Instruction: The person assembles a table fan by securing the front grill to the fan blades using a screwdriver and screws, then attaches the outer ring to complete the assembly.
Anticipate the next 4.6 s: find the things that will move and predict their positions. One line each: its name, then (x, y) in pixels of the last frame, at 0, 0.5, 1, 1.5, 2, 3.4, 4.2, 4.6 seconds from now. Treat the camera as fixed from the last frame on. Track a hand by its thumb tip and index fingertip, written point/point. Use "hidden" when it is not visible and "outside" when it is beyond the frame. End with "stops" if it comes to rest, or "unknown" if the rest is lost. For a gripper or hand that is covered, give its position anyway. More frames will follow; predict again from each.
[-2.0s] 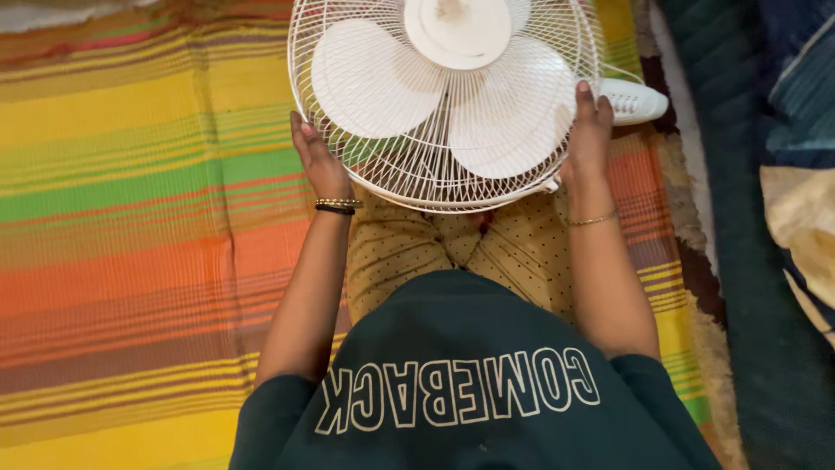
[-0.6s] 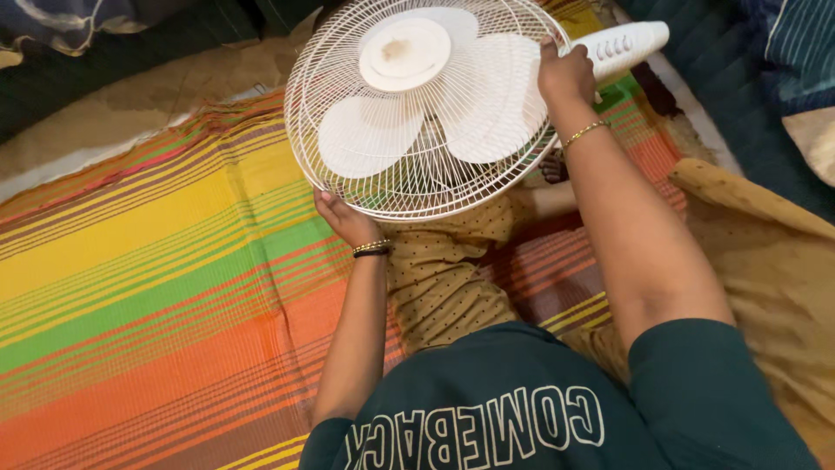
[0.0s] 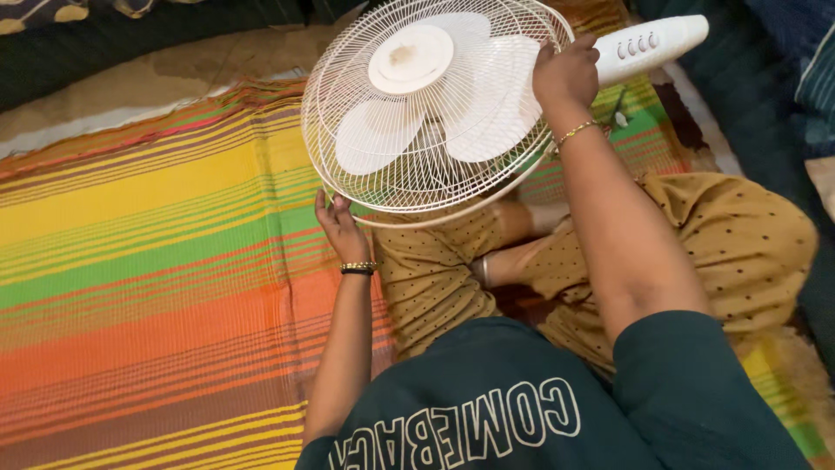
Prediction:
white wire front grill: (419, 78) (420, 77) (423, 66) (425, 62) outside (214, 234) stops
white plastic outer ring: (437, 104) (442, 99) (436, 88) (433, 107) (448, 98) (468, 109) (443, 85) (440, 90)
white three-blade table fan: (436, 107) (436, 102) (434, 99) (436, 105) (450, 87) (467, 95) (434, 131) (434, 131)
left hand: (337, 201)/(321, 190) (336, 182)/(308, 172) (324, 122)/(292, 145) (327, 109)/(315, 129) (368, 52)/(372, 36) (324, 156)/(311, 150) (307, 117)/(319, 116) (305, 103)/(320, 104)
right hand: (545, 45)/(589, 42) (540, 49)/(581, 41) (555, 63)/(582, 56) (566, 87)/(568, 78) (571, 83)/(577, 76) (597, 107)/(598, 87) (599, 92)/(596, 80) (589, 96)/(583, 87)

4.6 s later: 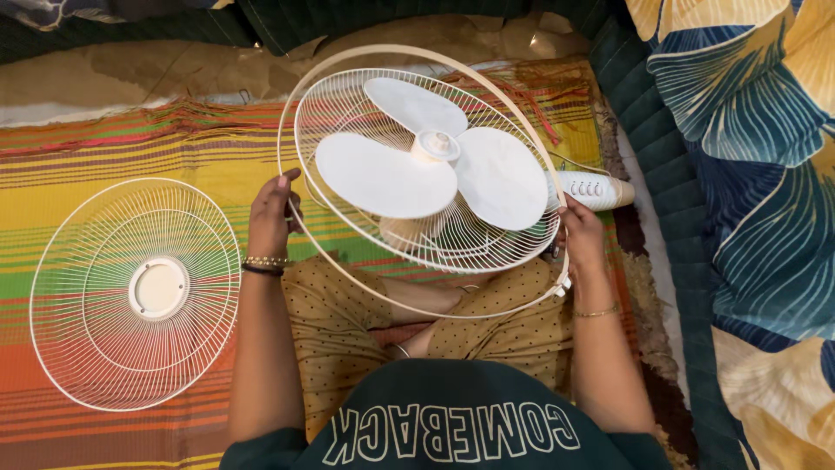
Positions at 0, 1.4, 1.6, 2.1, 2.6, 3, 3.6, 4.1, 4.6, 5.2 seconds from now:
white plastic outer ring: (424, 181) (394, 235) (394, 219) (408, 192) (406, 194) (409, 197) (410, 199) (411, 196) (412, 201) (413, 210)
left hand: (282, 178)/(298, 173) (266, 228)/(263, 211) (253, 225)/(245, 208) (269, 188)/(257, 167) (267, 195)/(258, 178) (270, 205)/(262, 187) (269, 211)/(266, 196) (271, 210)/(270, 197) stops
right hand: (562, 211)/(558, 199) (507, 324)/(511, 303) (527, 306)/(542, 281) (548, 238)/(557, 211) (545, 239)/(555, 214) (548, 241)/(555, 213) (541, 243)/(554, 222) (540, 244)/(549, 217) (544, 245)/(552, 223) (540, 167)/(543, 155)

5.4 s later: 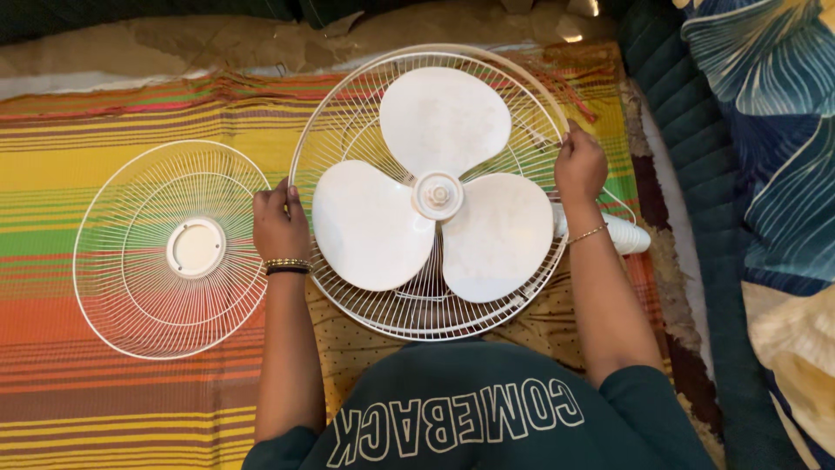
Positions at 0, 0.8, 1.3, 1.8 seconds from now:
left hand: (293, 189)/(289, 180) (300, 172)/(291, 168) (361, 72)/(353, 81) (352, 77)/(344, 82)
right hand: (566, 137)/(569, 120) (562, 138)/(561, 130) (559, 148)/(560, 143) (562, 147)/(562, 140)

